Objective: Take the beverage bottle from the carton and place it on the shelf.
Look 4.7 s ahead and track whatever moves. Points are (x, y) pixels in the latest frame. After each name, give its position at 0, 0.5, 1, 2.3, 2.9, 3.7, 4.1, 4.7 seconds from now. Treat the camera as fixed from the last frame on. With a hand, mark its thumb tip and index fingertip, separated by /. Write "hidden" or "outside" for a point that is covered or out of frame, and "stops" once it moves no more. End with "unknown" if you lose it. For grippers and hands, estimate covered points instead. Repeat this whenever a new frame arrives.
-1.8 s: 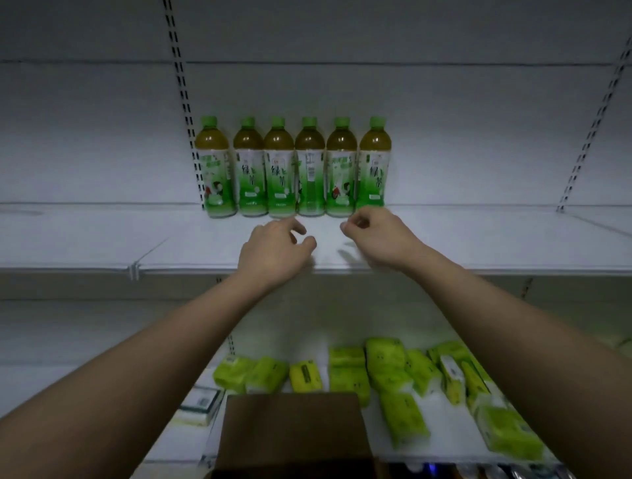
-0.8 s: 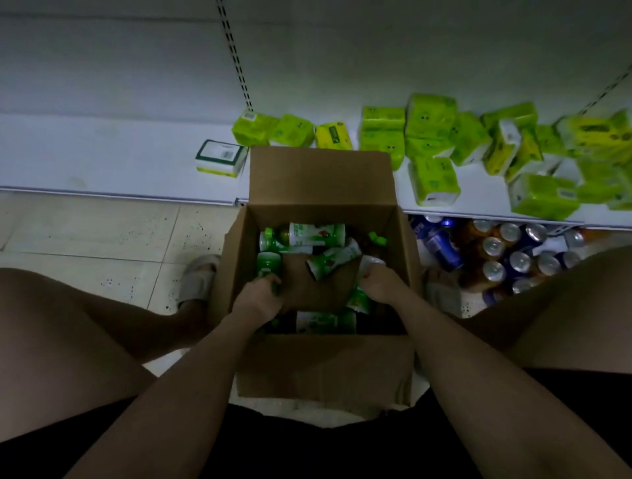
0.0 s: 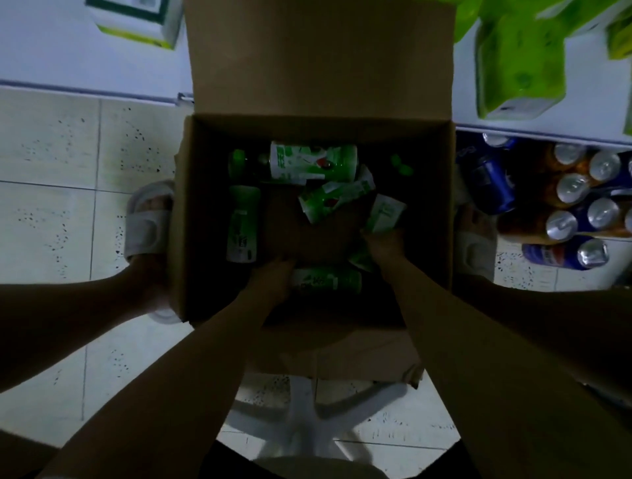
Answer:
green tea bottle: (311, 281) (304, 277) (290, 274) hidden hidden hidden hidden hidden
green tea bottle: (382, 219) (384, 225) (365, 252) hidden hidden hidden hidden hidden
left hand: (293, 283)/(296, 263) (295, 290)/(289, 243) (309, 286)/(282, 240) unknown
right hand: (362, 227)/(381, 222) (363, 234)/(378, 221) (344, 273)/(367, 243) unknown

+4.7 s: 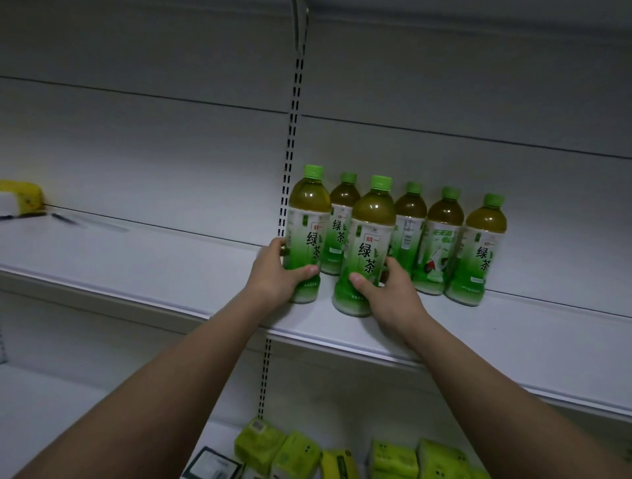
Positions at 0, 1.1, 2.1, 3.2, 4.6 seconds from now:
green tea bottle: (306, 235) (294, 224) stops
green tea bottle: (367, 247) (338, 227) stops
left hand: (318, 266)/(294, 238) (289, 285)/(268, 280) outside outside outside
right hand: (352, 273)/(364, 255) (338, 287)/(342, 284) outside outside outside

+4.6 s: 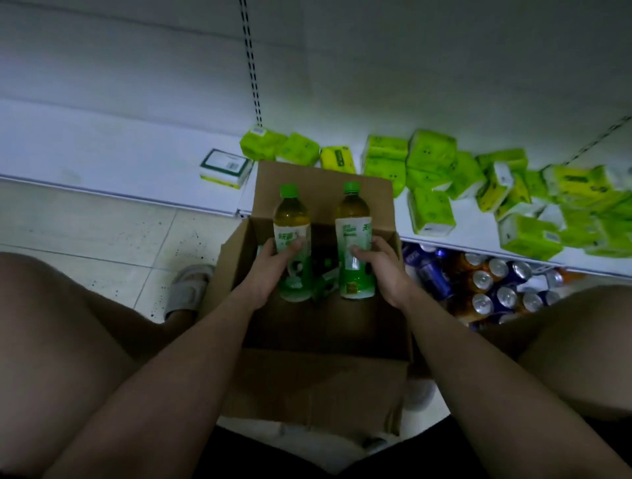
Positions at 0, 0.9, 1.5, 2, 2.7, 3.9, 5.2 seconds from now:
green tea bottle: (292, 244) outside outside outside outside outside outside
green tea bottle: (354, 242) (414, 42) outside outside outside outside outside
left hand: (305, 237)/(299, 237) outside outside outside outside outside (289, 262)/(287, 247)
right hand: (350, 250)/(354, 242) outside outside outside outside outside (342, 265)/(345, 270)

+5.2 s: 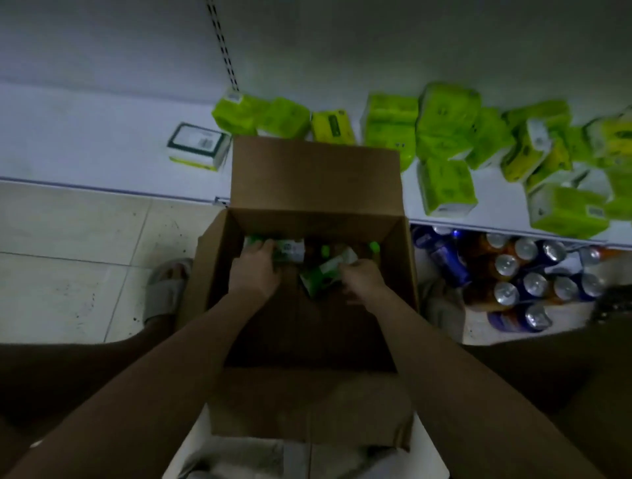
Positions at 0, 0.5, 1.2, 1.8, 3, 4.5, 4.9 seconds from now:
green tea bottle: (286, 251) (289, 251) (282, 259) (280, 200) hidden hidden hidden
green tea bottle: (336, 270) (337, 269) (346, 265) (382, 198) hidden hidden hidden
left hand: (277, 265)/(274, 246) (279, 264)/(283, 238) (290, 274)/(274, 251) (287, 234)/(265, 178) unknown
right hand: (340, 265)/(343, 268) (329, 258)/(339, 259) (338, 264)/(350, 260) (371, 218)/(398, 186) unknown

